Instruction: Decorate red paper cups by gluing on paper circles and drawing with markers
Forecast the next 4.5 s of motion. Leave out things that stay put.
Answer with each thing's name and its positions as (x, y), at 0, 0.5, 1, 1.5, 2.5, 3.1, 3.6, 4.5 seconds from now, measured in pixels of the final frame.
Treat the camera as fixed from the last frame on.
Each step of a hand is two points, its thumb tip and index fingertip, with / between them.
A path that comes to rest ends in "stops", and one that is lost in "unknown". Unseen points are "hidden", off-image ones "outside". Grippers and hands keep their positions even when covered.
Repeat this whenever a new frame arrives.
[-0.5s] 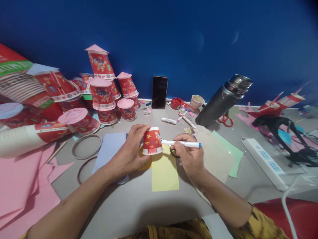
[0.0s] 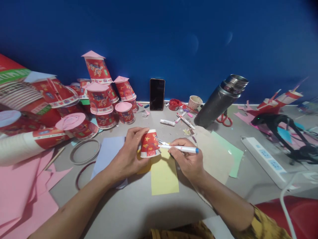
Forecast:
white marker with blue end: (179, 149) (173, 159) (171, 158) (173, 154) (175, 153) (178, 151) (174, 153) (171, 159)
left hand: (149, 152)/(151, 131) (152, 154)/(151, 131) stops
right hand: (170, 149)/(169, 150) (164, 158)/(162, 158) (161, 157)/(159, 159) (164, 151)/(162, 154) (167, 149)/(165, 152) (169, 148)/(167, 151) (166, 150)/(164, 153) (162, 157)/(161, 161)

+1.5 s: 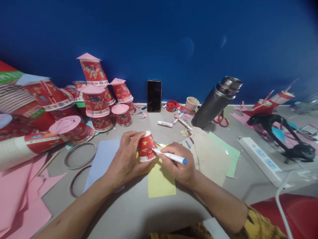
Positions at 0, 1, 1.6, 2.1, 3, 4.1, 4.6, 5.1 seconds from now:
red patterned paper cup: (147, 147) (147, 147) (148, 147) (148, 146) (149, 147) (141, 137) (143, 116) (148, 111)
white marker with blue end: (170, 156) (172, 155) (175, 153) (171, 155) (168, 161) (170, 133) (168, 132) (178, 129)
left hand: (152, 155)/(148, 133) (153, 155)/(147, 133) (153, 155)/(148, 133) (153, 155)/(148, 133) (152, 157)/(151, 133) (137, 150)/(137, 125) (139, 132)/(137, 97) (140, 123)/(147, 95)
right hand: (161, 153)/(159, 156) (164, 151)/(162, 154) (166, 150)/(164, 153) (163, 153)/(161, 155) (160, 159)/(159, 163) (168, 137)/(161, 129) (166, 142)/(162, 133) (176, 129)/(173, 125)

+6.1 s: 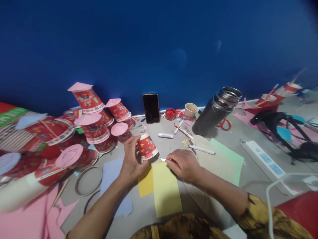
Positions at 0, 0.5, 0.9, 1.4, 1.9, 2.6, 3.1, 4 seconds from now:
white marker with blue end: (203, 150) (203, 150) (203, 150) (200, 148) (185, 146) (175, 153) (173, 152) (172, 153)
left hand: (148, 154)/(142, 136) (144, 156)/(141, 136) (144, 156)/(140, 136) (141, 154)/(137, 134) (142, 156)/(139, 135) (146, 158)/(143, 136) stops
right hand: (168, 157)/(169, 162) (170, 157)/(171, 162) (170, 159)/(171, 164) (194, 147)/(198, 146) (185, 148)/(180, 141) (167, 155)/(160, 152) (164, 152)/(160, 154) (162, 153)/(159, 154)

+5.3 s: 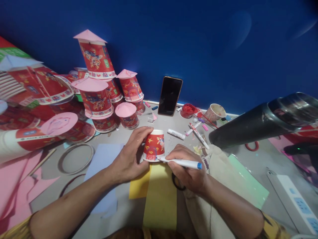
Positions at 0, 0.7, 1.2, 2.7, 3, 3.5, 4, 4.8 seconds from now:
red patterned paper cup: (154, 146) (155, 146) (154, 147) (140, 135) hidden (134, 182) (161, 175) (164, 184)
white marker with blue end: (181, 163) (182, 162) (182, 161) (210, 160) (211, 163) (215, 170) (217, 175) (217, 175)
right hand: (171, 161)/(165, 162) (171, 161)/(165, 159) (171, 160)/(165, 158) (211, 181)/(202, 170) (223, 185)/(210, 175) (220, 186)/(214, 176) (170, 181)/(173, 188) (171, 181)/(172, 187)

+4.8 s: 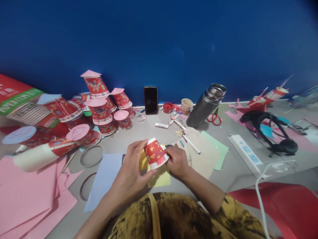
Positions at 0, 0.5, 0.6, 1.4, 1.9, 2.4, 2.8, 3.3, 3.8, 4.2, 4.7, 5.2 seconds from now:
red patterned paper cup: (156, 154) (151, 152) (151, 152) (143, 145) (139, 145) (136, 144) (136, 143) (145, 138) (148, 142) (139, 142) (142, 145) (142, 145)
white marker with red tip: (179, 123) (179, 123) (179, 123) (178, 123) (172, 128) (176, 132) (175, 138) (169, 139) (166, 145) (170, 147) (164, 158) (164, 159)
left hand: (151, 166)/(148, 140) (150, 162)/(145, 137) (149, 162)/(145, 137) (144, 153)/(135, 135) (140, 154)/(134, 135) (136, 156)/(130, 131) (136, 151)/(131, 127) (144, 152)/(140, 128) (148, 156)/(144, 129) (137, 153)/(138, 130) (142, 155)/(142, 132) (146, 154)/(143, 132)
right hand: (161, 154)/(163, 158) (162, 157)/(163, 159) (161, 158)/(162, 160) (181, 126)/(180, 124) (175, 131)/(170, 127) (188, 149)/(175, 133) (175, 139)/(171, 138) (162, 147)/(160, 144) (162, 150)/(157, 149) (169, 151)/(163, 145) (159, 158)/(154, 159) (158, 159)/(155, 161)

